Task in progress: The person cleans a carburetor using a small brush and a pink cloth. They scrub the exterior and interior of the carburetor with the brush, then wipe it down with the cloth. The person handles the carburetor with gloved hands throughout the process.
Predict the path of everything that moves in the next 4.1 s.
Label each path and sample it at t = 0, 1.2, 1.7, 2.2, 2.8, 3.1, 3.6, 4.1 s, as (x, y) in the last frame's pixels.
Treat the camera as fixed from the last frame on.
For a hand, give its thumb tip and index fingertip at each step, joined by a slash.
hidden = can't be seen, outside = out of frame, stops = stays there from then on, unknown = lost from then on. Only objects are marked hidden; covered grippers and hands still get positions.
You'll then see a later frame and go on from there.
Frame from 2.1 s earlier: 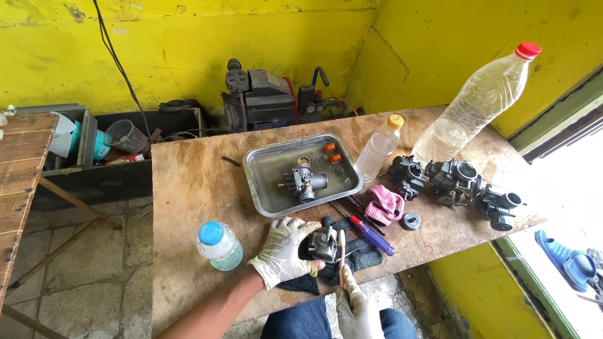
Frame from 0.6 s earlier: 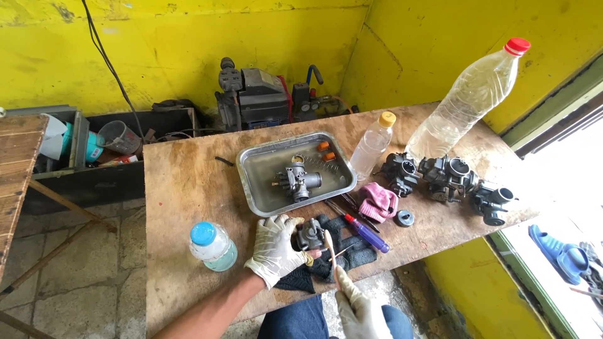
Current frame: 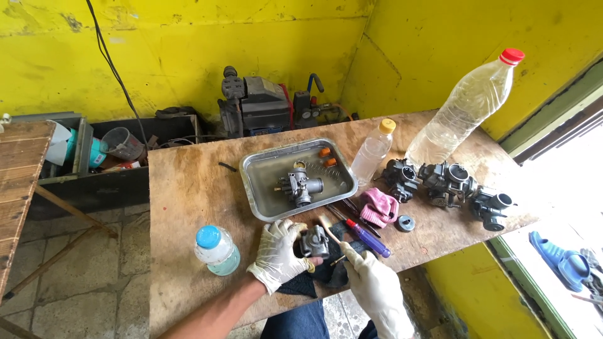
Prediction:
gray metal carburetor float bowl: (315, 244) (315, 244) (314, 245) (313, 238) (293, 252) (306, 242) (311, 264) (315, 259)
small wooden-handled brush: (337, 241) (364, 282) stops
pink cloth: (379, 207) (375, 209) (405, 213) (378, 226) (311, 238) (322, 245) (328, 247) (328, 250)
left hand: (324, 264)/(304, 229) (323, 267)/(307, 228) (324, 267)/(306, 229) (324, 256)/(306, 222) (307, 246)/(300, 226) (316, 264)/(293, 225) (320, 263)/(312, 234) (320, 260)/(313, 235)
right hand: (346, 264)/(347, 240) (386, 199)/(377, 192) (434, 204)/(433, 198) (410, 219)/(406, 206) (295, 246)/(316, 208) (311, 243)/(323, 214) (315, 250)/(332, 241) (329, 247)/(330, 249)

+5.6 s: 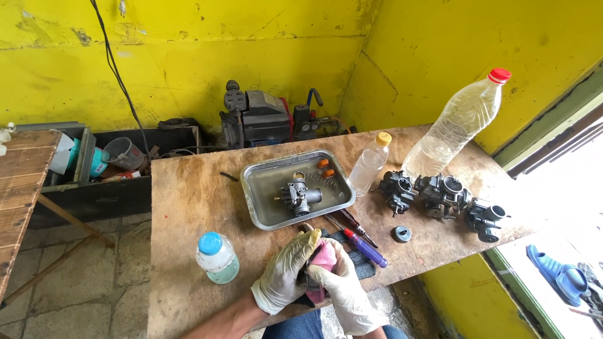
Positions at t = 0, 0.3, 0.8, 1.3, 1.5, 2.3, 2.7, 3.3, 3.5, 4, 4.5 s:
gray metal carburetor float bowl: (309, 276) (307, 272) (303, 268) (298, 250) (301, 253) (309, 270) (313, 279) (298, 247) (299, 244) (302, 254) (304, 256)
pink cloth: (322, 262) (323, 251) (309, 254) (321, 249) (311, 249) (324, 273) (325, 284) (322, 278) (330, 275) (332, 270) (336, 258)
left hand: (319, 269)/(316, 240) (321, 267)/(314, 235) (321, 271)/(309, 239) (319, 266)/(302, 228) (314, 263)/(302, 238) (323, 272)/(311, 241) (326, 281)/(319, 254) (305, 259)/(312, 231) (314, 260)/(305, 227) (323, 271)/(301, 229) (321, 276)/(305, 227)
right hand: (310, 266)/(313, 243) (312, 249)/(313, 240) (311, 250)/(304, 239) (316, 240)/(306, 257) (294, 266)/(293, 243) (321, 244)/(318, 227) (322, 231)/(315, 244) (333, 257)/(322, 243) (331, 257)/(333, 245) (324, 270)/(315, 254) (331, 259)/(325, 253)

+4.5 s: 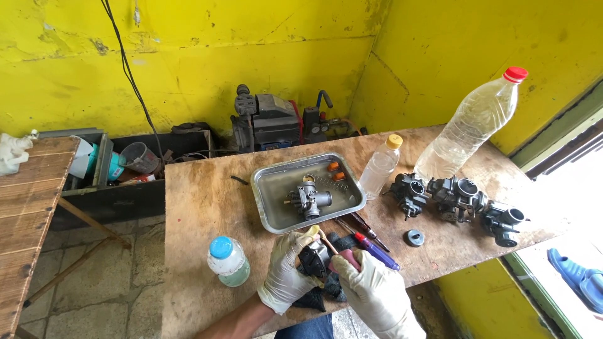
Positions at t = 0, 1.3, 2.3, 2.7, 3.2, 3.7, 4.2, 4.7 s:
pink cloth: (347, 262) (359, 273) (345, 274) (344, 277) (342, 276) (341, 277) (336, 271) (346, 277)
left hand: (332, 280)/(315, 231) (338, 282)/(322, 234) (334, 270)/(318, 233) (334, 272)/(320, 236) (336, 276)/(325, 241) (334, 286)/(331, 253) (331, 278)/(328, 247) (332, 279)/(327, 252)
right hand: (342, 263)/(336, 257) (364, 249)/(361, 248) (333, 260)/(328, 250) (338, 254)/(332, 252) (336, 256)/(330, 251) (332, 260)/(324, 253) (328, 273)/(319, 251) (339, 261)/(331, 258)

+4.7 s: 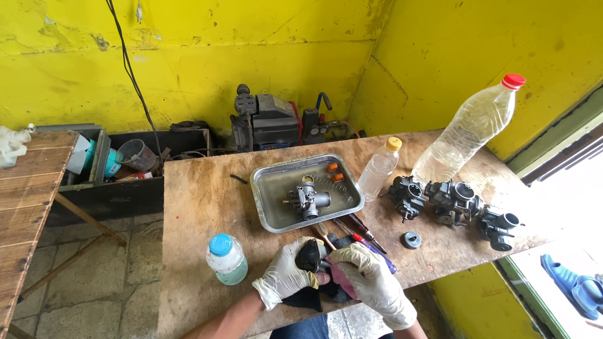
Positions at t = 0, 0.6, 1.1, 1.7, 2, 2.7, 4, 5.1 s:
gray metal carburetor float bowl: (310, 256) (313, 260) (314, 262) (314, 257) (316, 256) (300, 262) (315, 260) (300, 268)
pink cloth: (344, 277) (343, 281) (339, 279) (358, 272) (371, 268) (312, 255) (342, 269) (316, 273)
left hand: (330, 279)/(325, 252) (329, 283)/(325, 250) (328, 285)/(323, 248) (329, 267)/(317, 232) (334, 277)/(319, 234) (311, 259)/(312, 243) (326, 283)/(322, 249) (311, 260)/(323, 260)
right hand: (338, 261)/(330, 258) (335, 263)/(326, 259) (334, 269)/(333, 268) (361, 249)/(353, 248) (387, 241)/(395, 235) (315, 241)/(310, 229) (337, 229)/(336, 234) (330, 247)/(319, 248)

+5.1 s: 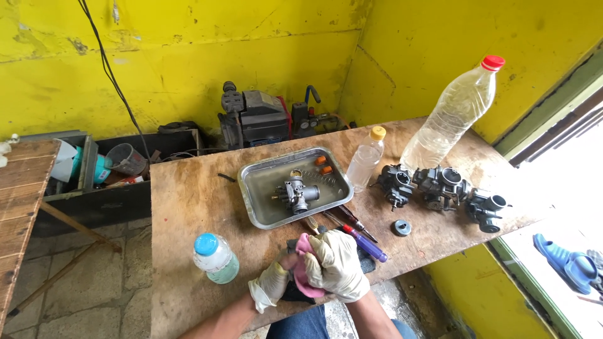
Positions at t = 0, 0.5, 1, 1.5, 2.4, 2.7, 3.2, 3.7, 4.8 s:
gray metal carburetor float bowl: (293, 264) (292, 240) (292, 241) (293, 240) (291, 241) (291, 242) (303, 249) (309, 269) (299, 262)
pink cloth: (305, 267) (329, 265) (302, 272) (302, 272) (302, 270) (308, 268) (312, 295) (328, 283) (332, 291)
left hand: (303, 255)/(316, 254) (275, 227)/(301, 231) (276, 233)/(302, 233) (275, 233)/(296, 231) (278, 239)/(305, 233) (288, 247)/(304, 237) (310, 267)/(308, 243) (317, 285)/(310, 253) (297, 272)/(305, 243)
right hand: (318, 241)/(308, 243) (332, 252)/(336, 241) (311, 252)/(310, 238) (290, 256)/(291, 262) (304, 256)/(310, 248) (310, 258)/(312, 248) (314, 271)/(307, 264) (318, 241)/(313, 240) (323, 272)/(318, 261)

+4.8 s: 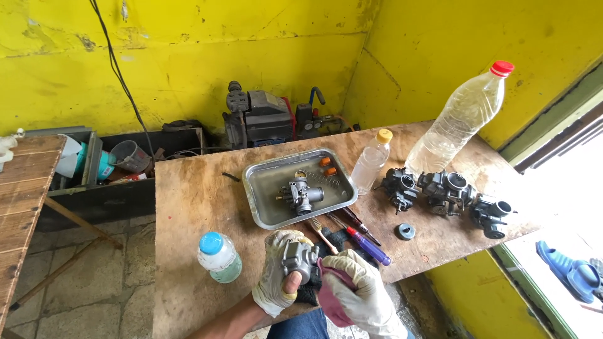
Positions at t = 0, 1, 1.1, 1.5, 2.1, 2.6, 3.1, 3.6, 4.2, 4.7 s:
gray metal carburetor float bowl: (301, 263) (306, 262) (307, 262) (308, 264) (306, 260) (306, 262) (307, 259) (307, 261) (297, 247) (293, 241)
pink cloth: (334, 292) (336, 291) (335, 289) (328, 292) (326, 283) (328, 285) (331, 295) (329, 283) (328, 279) (308, 271)
left hand: (298, 273)/(307, 244) (309, 273)/(310, 257) (310, 273)/(309, 256) (316, 275)/(308, 258) (305, 265)/(308, 258) (311, 270)/(310, 267) (307, 263)/(315, 260) (312, 266)/(306, 267) (281, 240)/(303, 238) (274, 233)/(296, 230)
right hand: (325, 273)/(320, 262) (331, 267)/(322, 263) (330, 270)/(322, 263) (322, 279)/(320, 269) (326, 257)/(321, 249) (322, 268)/(318, 258) (327, 271)/(320, 263) (323, 258)/(317, 249) (330, 258)/(330, 248) (301, 266)/(303, 246)

